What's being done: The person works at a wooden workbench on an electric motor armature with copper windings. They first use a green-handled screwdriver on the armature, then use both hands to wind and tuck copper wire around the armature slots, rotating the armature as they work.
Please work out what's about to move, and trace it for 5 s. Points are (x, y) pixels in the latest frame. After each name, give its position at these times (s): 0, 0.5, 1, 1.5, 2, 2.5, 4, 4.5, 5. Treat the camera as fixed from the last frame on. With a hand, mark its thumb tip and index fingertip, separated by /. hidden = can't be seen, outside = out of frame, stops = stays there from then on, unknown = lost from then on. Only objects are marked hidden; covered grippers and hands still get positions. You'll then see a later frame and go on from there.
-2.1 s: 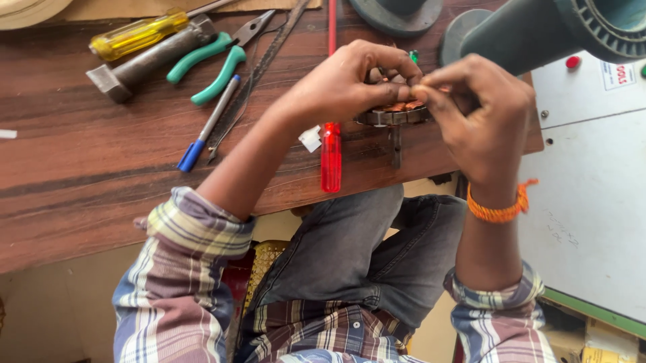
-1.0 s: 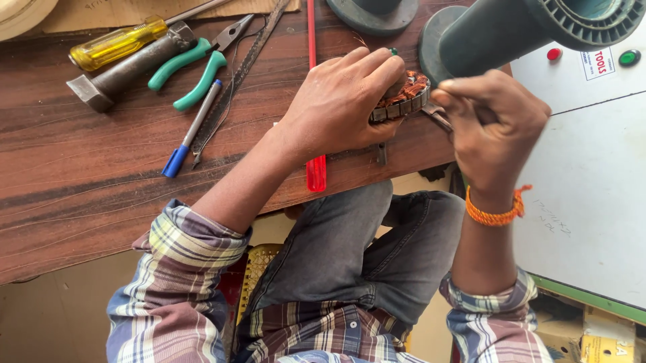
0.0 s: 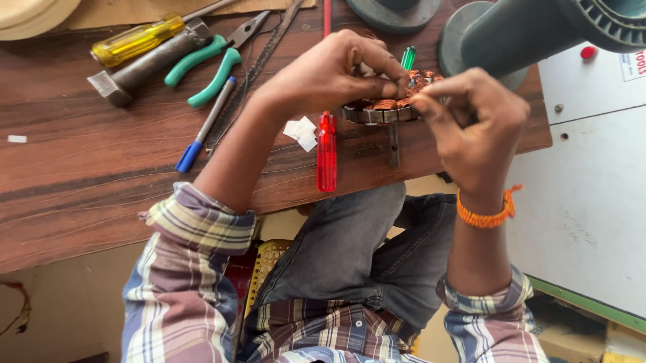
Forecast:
left hand: (395, 94)/(406, 85) (392, 118)/(402, 81) (394, 126)/(403, 83) (411, 132)/(394, 79) (392, 86)/(393, 82) (382, 92)/(397, 79) (398, 122)/(400, 79) (406, 78)/(402, 50) (387, 89)/(394, 80)
right hand: (412, 91)/(428, 94) (386, 130)/(392, 136) (441, 119)/(450, 123) (421, 69)/(426, 60) (401, 58)/(418, 62) (389, 120)/(402, 122) (416, 80)/(427, 77) (405, 54)/(418, 55) (388, 116)/(402, 113)

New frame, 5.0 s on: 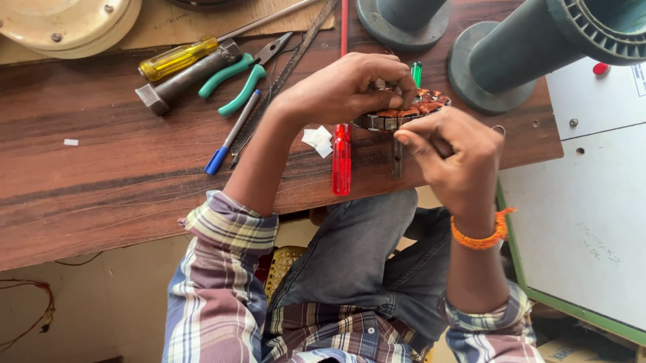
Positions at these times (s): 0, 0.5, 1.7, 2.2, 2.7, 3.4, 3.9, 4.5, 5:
motor armature with copper windings: (404, 110) (406, 105) (411, 116) (397, 113) (399, 108) (418, 112) (417, 110) (420, 112) (415, 113)
left hand: (398, 106)/(404, 98) (400, 143)/(402, 96) (426, 96)/(406, 80) (400, 108)/(411, 97) (393, 105)/(407, 91) (417, 137)/(424, 94) (414, 130)/(414, 92) (421, 132)/(424, 89) (443, 110)/(412, 78)
right hand: (398, 131)/(412, 127) (400, 144)/(403, 147) (423, 69)/(430, 70) (416, 107)/(429, 107) (396, 132)/(403, 132) (449, 145)/(449, 144) (461, 84)/(465, 82) (466, 89)/(476, 95) (434, 68)/(443, 71)

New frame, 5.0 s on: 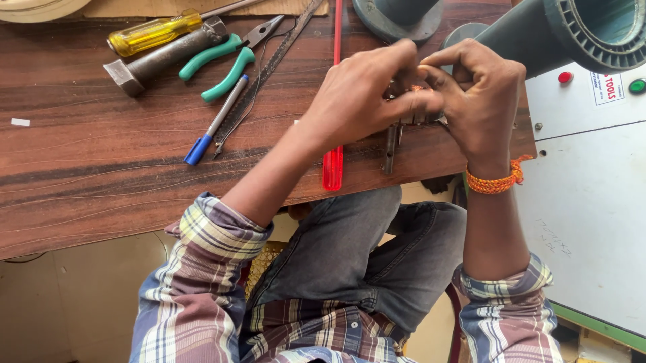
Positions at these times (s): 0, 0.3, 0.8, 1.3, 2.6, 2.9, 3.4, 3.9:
left hand: (432, 107)/(403, 73) (412, 91)/(413, 81) (403, 98)/(407, 82) (402, 130)/(409, 84) (411, 91)/(414, 84) (398, 96)/(408, 85) (406, 131)/(408, 83) (405, 126)/(420, 76)
right hand: (423, 65)/(433, 68) (418, 71)/(434, 78) (397, 124)/(406, 127) (435, 137)/(432, 139) (422, 71)/(435, 71) (405, 115)/(416, 113) (400, 139)/(403, 142) (467, 110)/(479, 116)

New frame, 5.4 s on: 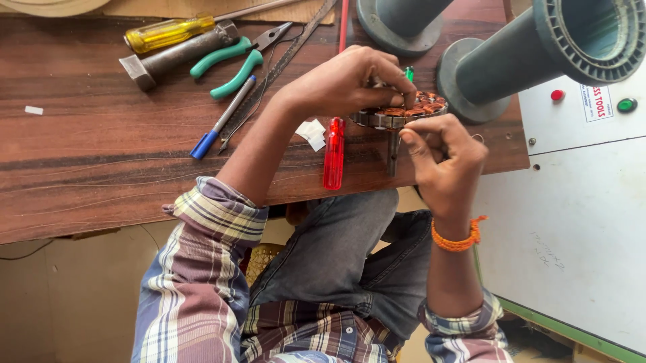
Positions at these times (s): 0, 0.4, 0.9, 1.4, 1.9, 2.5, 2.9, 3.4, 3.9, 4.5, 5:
motor armature with copper windings: (400, 110) (409, 110) (412, 113) (414, 126) (414, 118) (397, 121) (401, 112) (414, 116) (409, 116) (405, 116) (396, 118)
left hand: (403, 105)/(415, 94) (400, 141)/(405, 98) (405, 134)/(413, 93) (406, 135)/(421, 109) (424, 137)/(413, 101) (399, 106)/(409, 94) (396, 109)/(403, 96) (402, 141)/(409, 95) (400, 138)/(405, 94) (411, 94)/(399, 80) (398, 107)/(410, 98)
right hand: (404, 130)/(413, 128) (394, 155)/(397, 157) (469, 112)/(474, 115) (436, 81)/(430, 82) (422, 53)/(418, 47) (423, 93)/(430, 91) (403, 140)/(410, 138) (433, 147)/(436, 148) (443, 99)/(449, 98) (412, 67)/(417, 65) (415, 118)/(425, 116)

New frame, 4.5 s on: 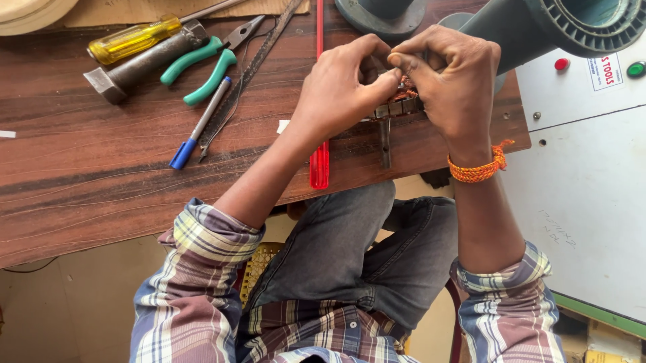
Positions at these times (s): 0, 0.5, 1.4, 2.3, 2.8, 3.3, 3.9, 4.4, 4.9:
left hand: (397, 79)/(384, 65) (384, 94)/(395, 83) (385, 130)/(390, 89) (387, 79)/(387, 67) (388, 93)/(399, 82) (391, 128)/(394, 84) (392, 125)/(402, 87) (405, 99)/(384, 74) (396, 75)/(401, 68)
right hand: (396, 50)/(401, 47) (402, 104)/(412, 102) (456, 113)/(463, 115) (393, 53)/(397, 49) (391, 118)/(399, 115) (388, 136)/(394, 142) (430, 91)/(438, 94) (409, 67)/(413, 66) (404, 53)/(407, 49)

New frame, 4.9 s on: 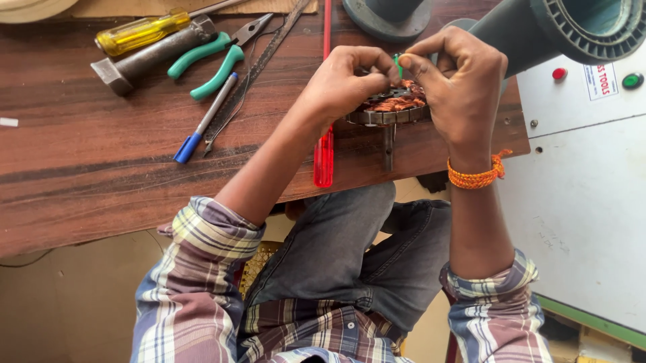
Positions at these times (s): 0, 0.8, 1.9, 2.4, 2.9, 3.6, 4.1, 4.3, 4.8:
motor armature with copper windings: (391, 105) (389, 100) (403, 101) (393, 103) (382, 102) (382, 101) (388, 94) (387, 102) (388, 101)
left hand: (401, 78)/(405, 72) (392, 96)/(400, 86) (394, 134)/(401, 91) (397, 129)/(388, 87) (384, 78)/(391, 59) (383, 91)/(391, 84) (390, 118)/(383, 85) (388, 123)/(380, 90) (389, 121)/(385, 89)
right hand: (409, 56)/(412, 53) (394, 128)/(405, 129) (437, 98)/(443, 99) (408, 63)/(408, 64) (400, 57)/(405, 57) (391, 116)/(401, 113) (375, 148)/(380, 151) (409, 136)/(413, 138) (420, 96)/(424, 93)

